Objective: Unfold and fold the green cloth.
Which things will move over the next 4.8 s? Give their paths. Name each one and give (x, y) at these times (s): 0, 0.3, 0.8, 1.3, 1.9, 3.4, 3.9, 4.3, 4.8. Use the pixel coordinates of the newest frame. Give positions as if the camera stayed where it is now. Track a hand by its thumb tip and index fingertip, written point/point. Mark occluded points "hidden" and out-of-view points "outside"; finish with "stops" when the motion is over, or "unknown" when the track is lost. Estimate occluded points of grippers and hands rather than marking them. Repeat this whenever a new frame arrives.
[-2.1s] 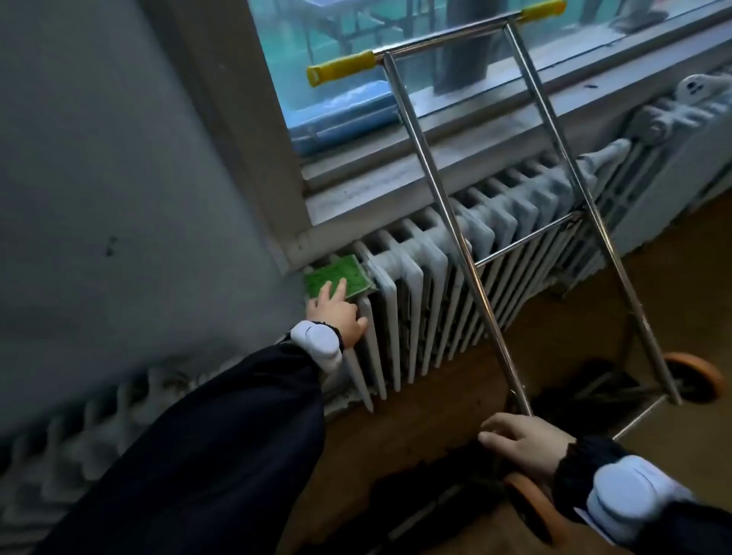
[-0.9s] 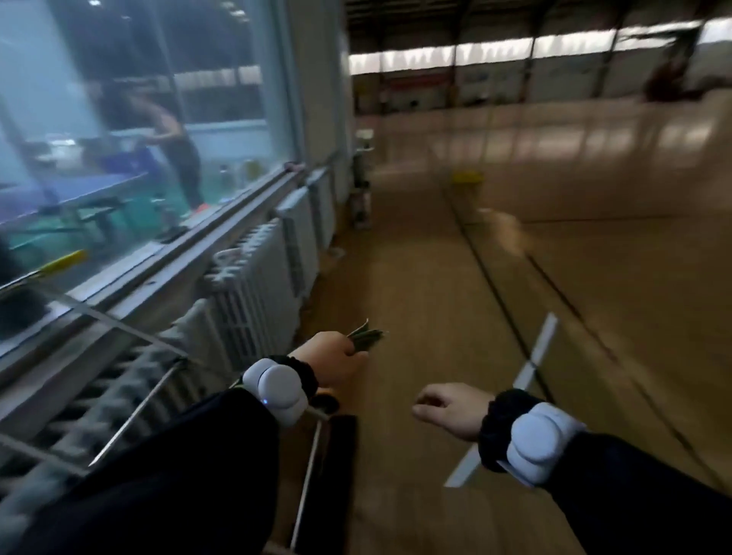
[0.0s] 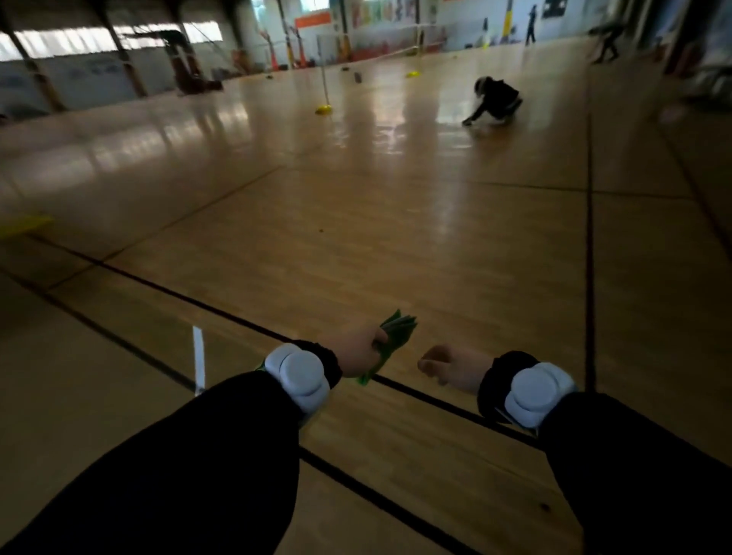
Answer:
green cloth: (391, 339) (393, 317) (456, 313) (528, 348) (500, 374) (434, 353) (427, 370) (443, 417) (453, 450)
left hand: (378, 346)/(389, 335) (380, 316)/(397, 308) (449, 317)/(468, 313) (531, 361)/(541, 337) (496, 360)/(509, 360) (411, 336)/(418, 336) (428, 361)/(434, 364) (437, 403)/(439, 407) (446, 442)/(447, 433)
right hand: (415, 359)/(421, 366) (405, 324)/(411, 332) (454, 317)/(447, 320) (521, 349)/(519, 350) (502, 389)/(497, 376) (463, 363)/(458, 359) (450, 390)/(449, 395) (452, 411)/(445, 412) (457, 447)/(459, 445)

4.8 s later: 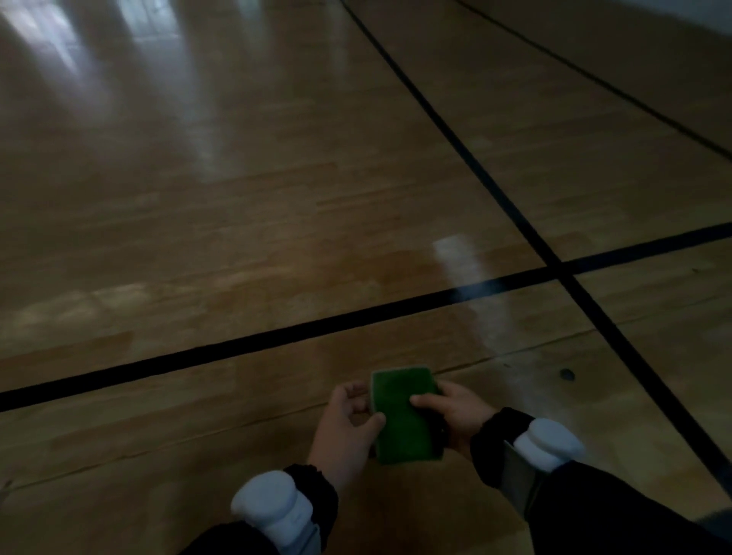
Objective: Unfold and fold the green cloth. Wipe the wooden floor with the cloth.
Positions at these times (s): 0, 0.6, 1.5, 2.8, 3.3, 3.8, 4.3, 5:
green cloth: (405, 414) (469, 387) (491, 343) (405, 306) (506, 278) (425, 275) (416, 277) (456, 260)
left hand: (383, 409)/(370, 384) (423, 421)/(401, 386) (396, 383)/(396, 328) (393, 380)/(394, 330) (395, 383)/(394, 329) (395, 383)/(395, 330) (313, 377)/(309, 324) (312, 375)/(314, 324)
right hand: (407, 398)/(405, 388) (466, 405)/(478, 370) (473, 346)/(483, 323) (395, 321)/(392, 297) (489, 288)/(497, 269) (409, 287)/(414, 265) (403, 290)/(406, 269) (435, 267)/(449, 250)

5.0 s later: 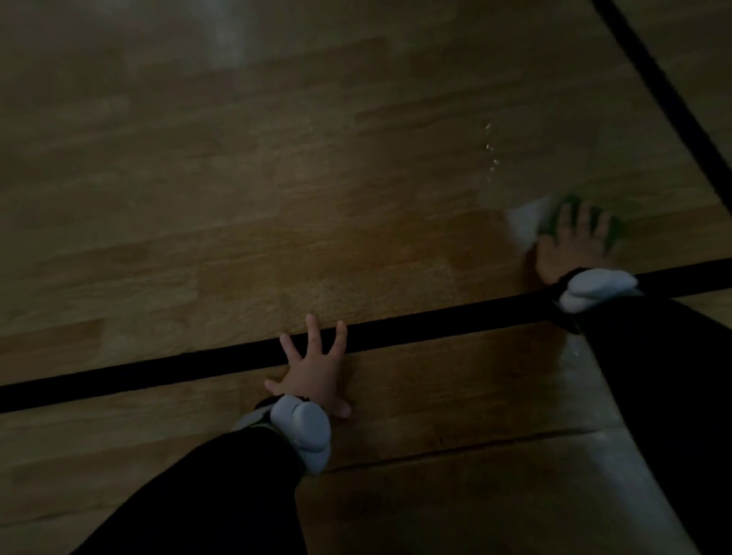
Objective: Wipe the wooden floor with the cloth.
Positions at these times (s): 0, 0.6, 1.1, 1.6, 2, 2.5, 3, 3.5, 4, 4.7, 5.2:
green cloth: (581, 228) (370, 272) (566, 276) (420, 374) (472, 383) (689, 385) (544, 433) (552, 429) outside (591, 451) outside
left hand: (343, 411)/(347, 324) (347, 410)/(344, 323) (344, 408)/(343, 321) (349, 404)/(343, 319) (348, 406)/(343, 320) (347, 403)/(341, 317) (346, 407)/(356, 346) (409, 547)/(429, 434) (408, 545)/(427, 431) (418, 542)/(423, 422) (520, 537)/(535, 424)
right hand: (543, 238)/(569, 208) (355, 298)/(349, 259) (537, 294)/(550, 256) (400, 410)/(395, 358) (458, 420)/(448, 362) (645, 400)/(668, 356) (523, 471)/(513, 398) (531, 464)/(523, 398) (713, 435)/outside (564, 485)/(562, 424) (702, 486)/(716, 426)

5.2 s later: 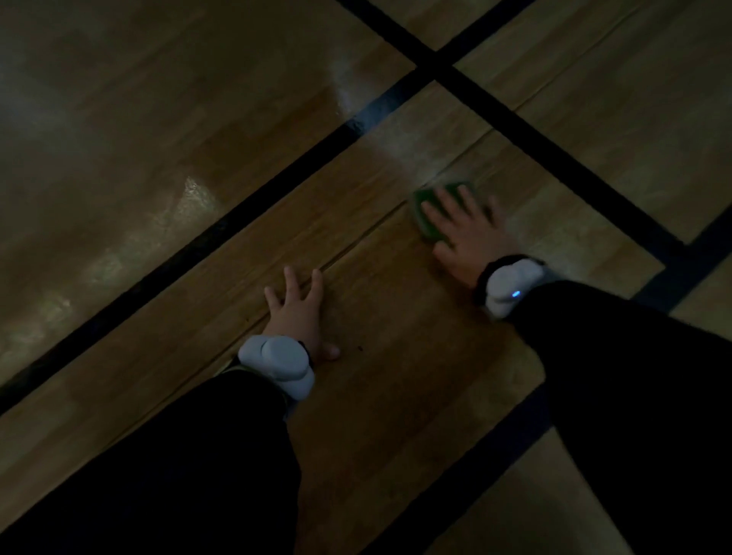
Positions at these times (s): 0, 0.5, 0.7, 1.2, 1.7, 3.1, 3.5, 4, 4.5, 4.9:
green cloth: (447, 211) (478, 212) (438, 251) (427, 308) (502, 322) (334, 378) (326, 346) (352, 272) (213, 364) (234, 309)
left hand: (338, 350)/(319, 268) (336, 352)/(320, 268) (335, 350)/(319, 268) (339, 357)/(330, 302) (319, 407)/(302, 347) (259, 442)/(232, 388) (230, 468)/(198, 408) (207, 492)/(168, 415) (210, 491)/(171, 413) (125, 461)/(87, 395)
right hand: (434, 241)/(425, 196) (460, 241)/(457, 199) (427, 284)/(413, 241) (432, 352)/(400, 300) (490, 359)/(477, 300) (326, 418)/(307, 368) (322, 380)/(301, 335) (334, 301)/(330, 257) (212, 400)/(186, 360) (229, 339)/(212, 299)

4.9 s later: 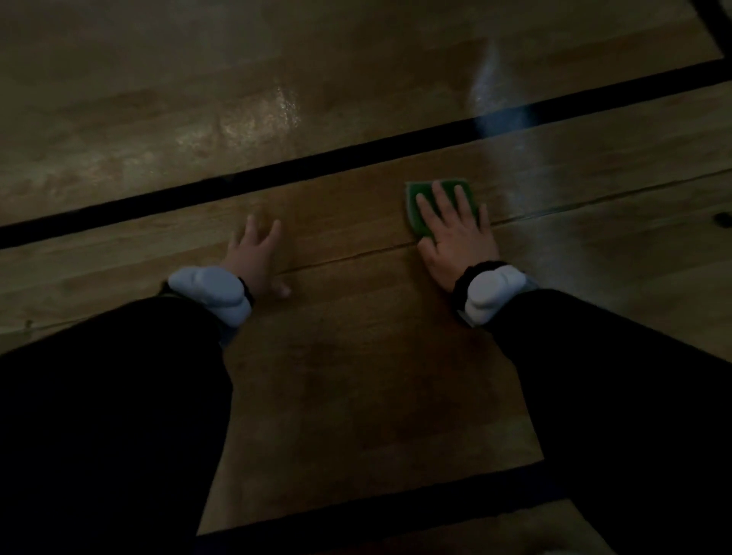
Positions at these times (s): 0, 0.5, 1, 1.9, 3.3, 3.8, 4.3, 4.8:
green cloth: (440, 208) (441, 154) (315, 161) (339, 133) (284, 144) (207, 127) (189, 125) (270, 140)
left hand: (285, 292)/(275, 221) (274, 292)/(271, 214) (274, 290)/(273, 214) (270, 275)/(273, 210) (304, 157)/(296, 124) (218, 135)/(207, 110) (209, 136)/(191, 113) (283, 157)/(277, 127)
right hand: (422, 233)/(421, 190) (413, 178)/(427, 137) (292, 187)/(293, 147) (313, 156)/(326, 120) (321, 187)/(333, 145) stops

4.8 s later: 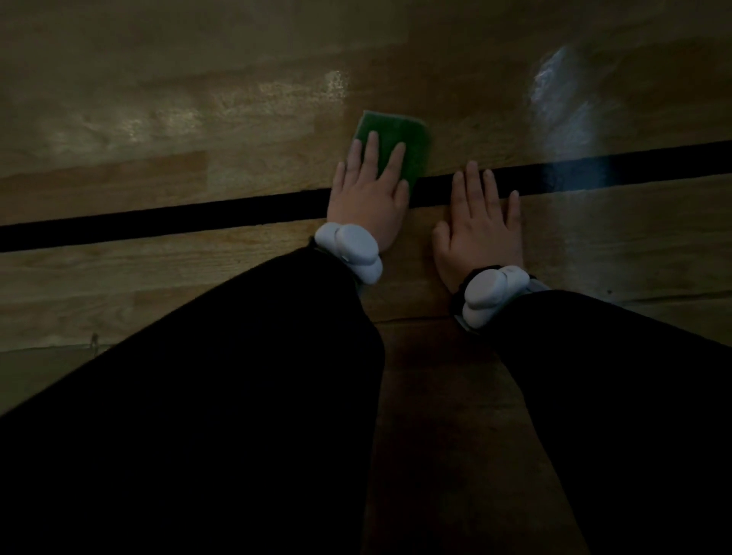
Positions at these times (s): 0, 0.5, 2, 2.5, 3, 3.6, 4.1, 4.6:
green cloth: (389, 153) (234, 168) (322, 247) (286, 304) (329, 340) (302, 395) (336, 446) (390, 497)
left hand: (403, 178)/(397, 138) (252, 183)/(232, 154) (351, 272)/(333, 231) (311, 329)/(290, 288) (360, 369)/(338, 322) (329, 424)/(307, 375) (374, 483)/(349, 428) outside/(390, 506)
right hand: (442, 218)/(463, 169) (444, 217)/(464, 168) (444, 216)/(465, 170) (452, 244)/(466, 195) (440, 256)/(443, 204) (461, 243)/(465, 187) (470, 243)/(472, 189) (378, 328)/(427, 361)

